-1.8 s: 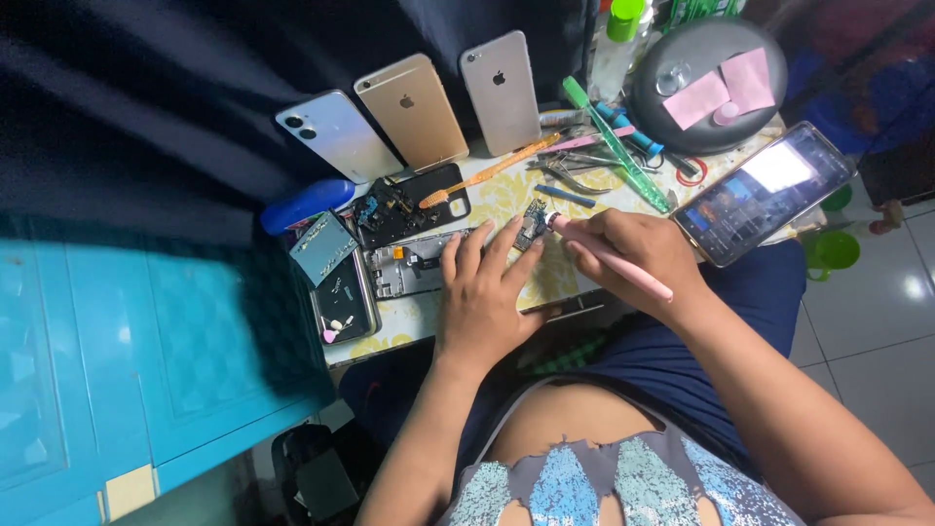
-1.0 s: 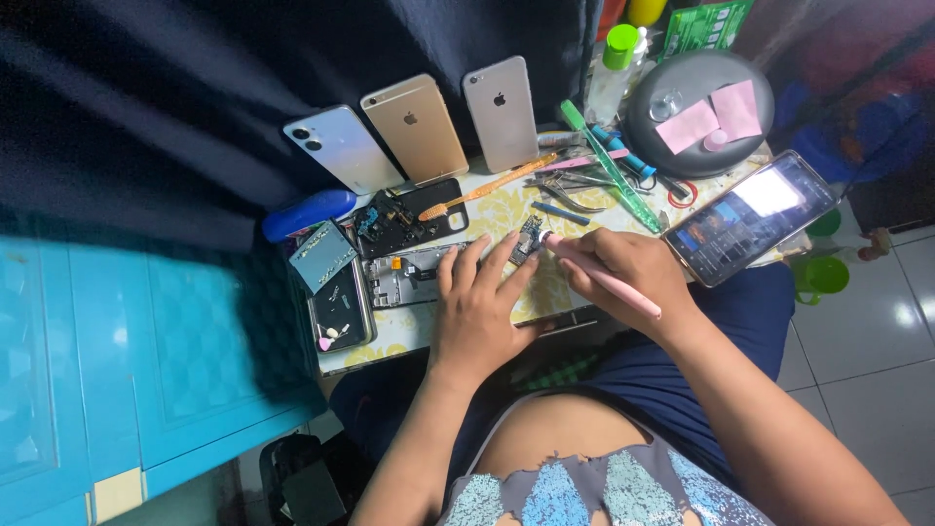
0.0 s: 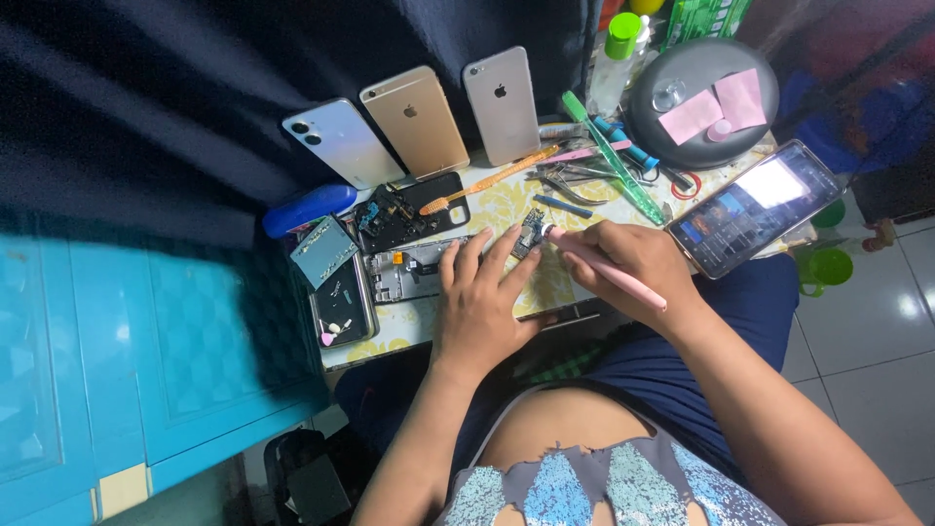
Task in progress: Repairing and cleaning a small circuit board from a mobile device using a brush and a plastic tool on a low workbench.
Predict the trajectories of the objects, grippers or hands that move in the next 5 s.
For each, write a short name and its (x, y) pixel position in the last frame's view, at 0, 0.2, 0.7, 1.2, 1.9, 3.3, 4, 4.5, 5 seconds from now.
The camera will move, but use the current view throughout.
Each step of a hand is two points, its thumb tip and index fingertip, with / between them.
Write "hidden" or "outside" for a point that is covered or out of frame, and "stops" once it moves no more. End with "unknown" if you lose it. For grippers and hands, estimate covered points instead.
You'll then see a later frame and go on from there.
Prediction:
right hand: (565, 258)/(581, 242) (569, 257)/(582, 242) (573, 254)/(586, 239) (568, 256)/(581, 240) (567, 257)/(580, 242) (569, 256)/(580, 241) (573, 255)/(584, 242) (575, 253)/(586, 239) (587, 243)/(602, 225)

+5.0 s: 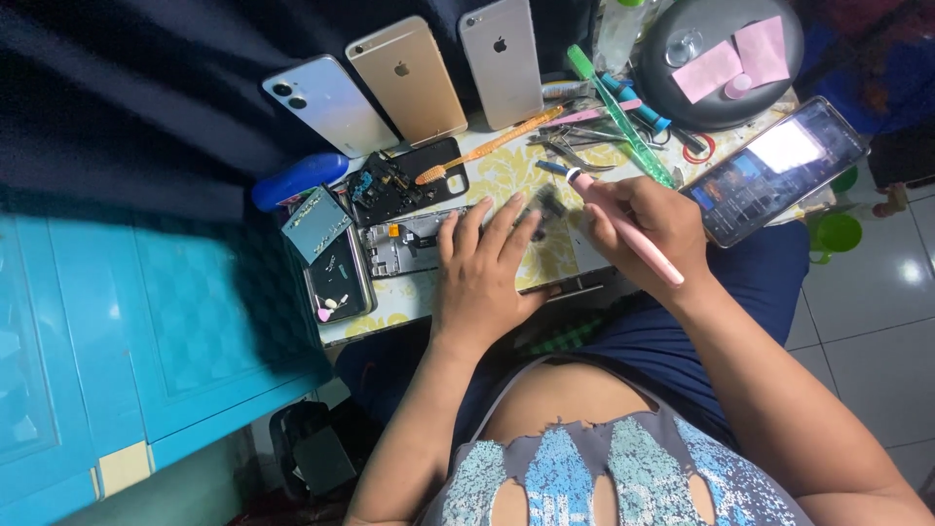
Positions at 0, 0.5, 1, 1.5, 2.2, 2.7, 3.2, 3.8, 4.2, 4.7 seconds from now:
left hand: (563, 283)/(536, 212) (537, 239)/(541, 225) (537, 233)/(538, 218) (537, 233)/(539, 219) (540, 235)/(539, 221) (541, 235)/(538, 221) (541, 235)/(538, 221) (541, 234)/(539, 220) (541, 235)/(538, 221) (526, 234)/(534, 220)
right hand: (592, 212)/(608, 192) (589, 209)/(608, 190) (588, 216)/(600, 195) (581, 222)/(595, 210) (580, 223)/(595, 211) (583, 219)/(596, 207) (582, 223)/(596, 213) (584, 224)/(595, 215) (582, 226)/(595, 214) (588, 218)/(592, 201)

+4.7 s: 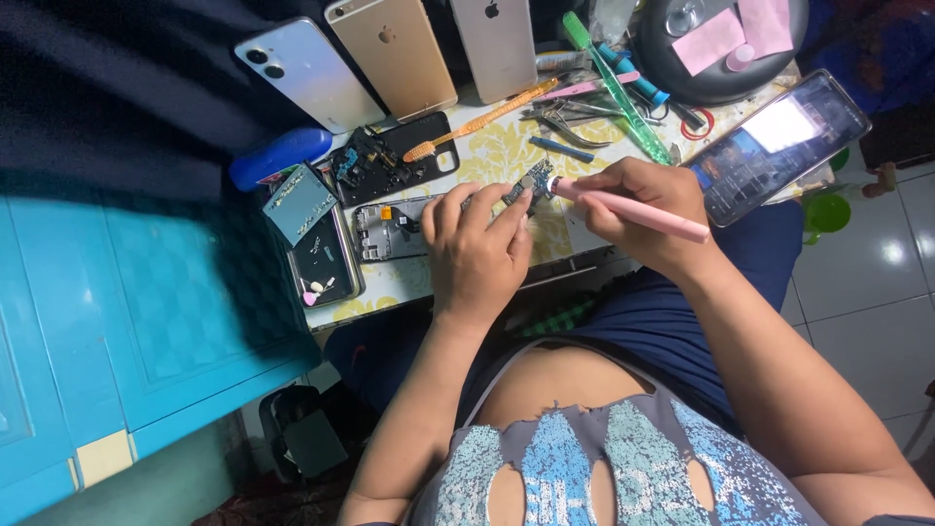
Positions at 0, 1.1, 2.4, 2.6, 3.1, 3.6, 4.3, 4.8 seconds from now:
pink pen-shaped tool: (628, 209) (623, 212) (677, 196) (677, 199) (680, 227) (652, 226) (498, 240) (507, 234)
left hand: (518, 214)/(527, 199) (511, 216)/(526, 198) (514, 214)/(514, 193) (513, 215)/(511, 193) (523, 215)/(506, 187) (604, 263)/(602, 227) (490, 246)/(517, 191) (505, 248)/(532, 196)
right hand: (582, 197)/(587, 178) (580, 197)/(582, 181) (674, 185)/(646, 159) (673, 189)/(647, 164) (660, 213)/(647, 190) (641, 218)/(635, 180) (654, 132)/(662, 91) (641, 119)/(646, 103)

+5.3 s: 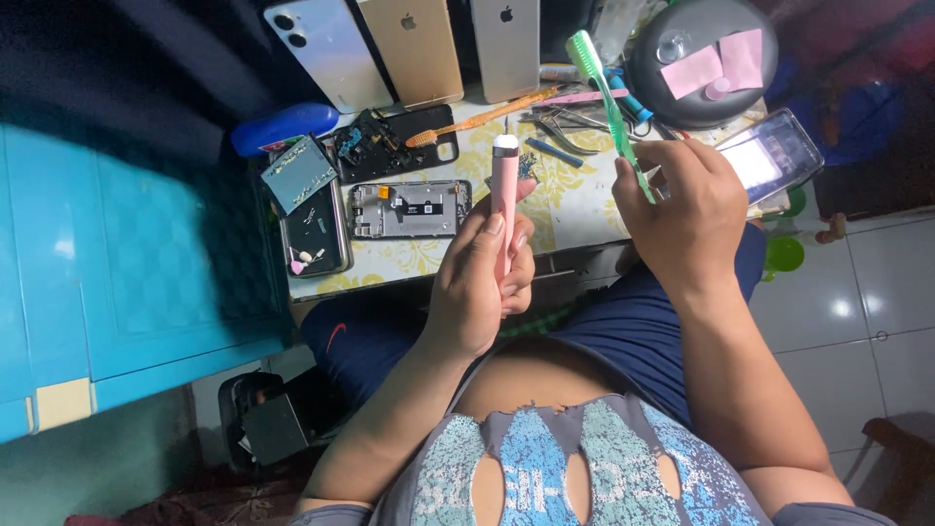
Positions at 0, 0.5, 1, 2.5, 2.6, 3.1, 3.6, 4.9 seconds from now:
pink pen-shaped tool: (503, 213) (508, 218) (522, 236) (506, 255) (502, 256) (500, 279) (493, 287) (488, 287)
green toothbrush: (614, 117) (624, 121) (595, 184) (596, 171) (601, 186) (606, 185) (590, 216) (573, 207)
left hand: (498, 219)/(530, 182) (505, 231)/(540, 193) (518, 230)/(559, 211) (487, 239)/(533, 255) (484, 240)/(533, 268) (490, 249)/(537, 248) (494, 242)/(511, 190) (486, 221)/(516, 193)
right hand: (630, 158)/(642, 155) (652, 171)/(648, 163) (626, 200)/(619, 183) (632, 188)/(613, 180) (635, 206)/(610, 195) (637, 204)/(622, 198) (625, 226)/(613, 210) (607, 221)/(600, 205)

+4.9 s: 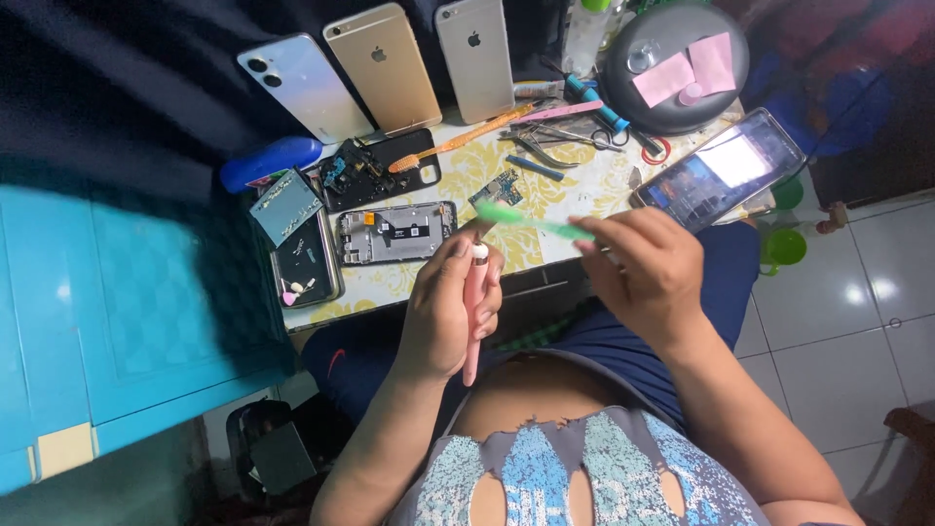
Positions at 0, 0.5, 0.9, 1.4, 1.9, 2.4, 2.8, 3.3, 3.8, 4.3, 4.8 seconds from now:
pink pen-shaped tool: (473, 311) (462, 314) (448, 315) (467, 293) (477, 264) (521, 269) (588, 292) (568, 236) (559, 246) (563, 239) (563, 234)
green toothbrush: (552, 226) (529, 234) (585, 142) (588, 95) (594, 100) stops
left hand: (466, 246)/(496, 215) (436, 240)/(489, 212) (424, 254)/(466, 211) (461, 272)/(442, 202) (432, 240)/(440, 222) (491, 252)/(521, 244) (556, 240)/(580, 249) (515, 362)/(540, 341) (468, 242)/(477, 219) (488, 198)/(481, 179) (490, 202)/(482, 186)
right hand: (585, 238)/(577, 223) (563, 234)/(555, 223) (626, 178)/(611, 151) (638, 129)/(613, 82) (524, 259)/(525, 219) (531, 285)/(518, 261) (569, 291)/(575, 262) (544, 227)/(544, 200) (540, 234)/(551, 218) (538, 229)/(547, 212) (537, 224)/(546, 206)

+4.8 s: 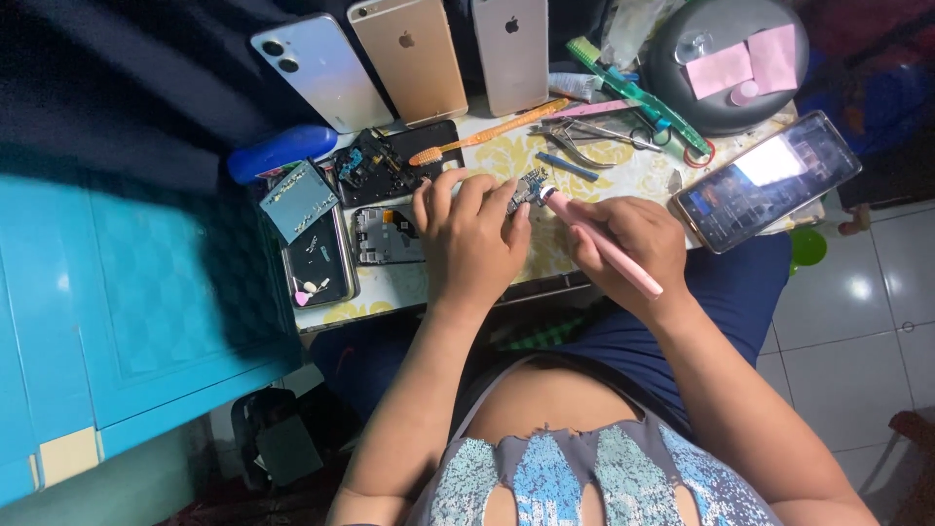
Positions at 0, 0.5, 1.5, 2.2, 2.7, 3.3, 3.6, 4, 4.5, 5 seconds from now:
pink pen-shaped tool: (600, 243) (601, 244) (600, 239) (604, 236) (632, 233) (594, 246) stops
right hand: (572, 231)/(582, 211) (573, 230)/(582, 215) (572, 228)/(583, 211) (569, 222)/(572, 192) (577, 197)/(575, 175) (550, 222)/(567, 208) (553, 217)/(571, 208) (551, 218)/(568, 203) (551, 222)/(560, 198) (550, 225)/(559, 199)

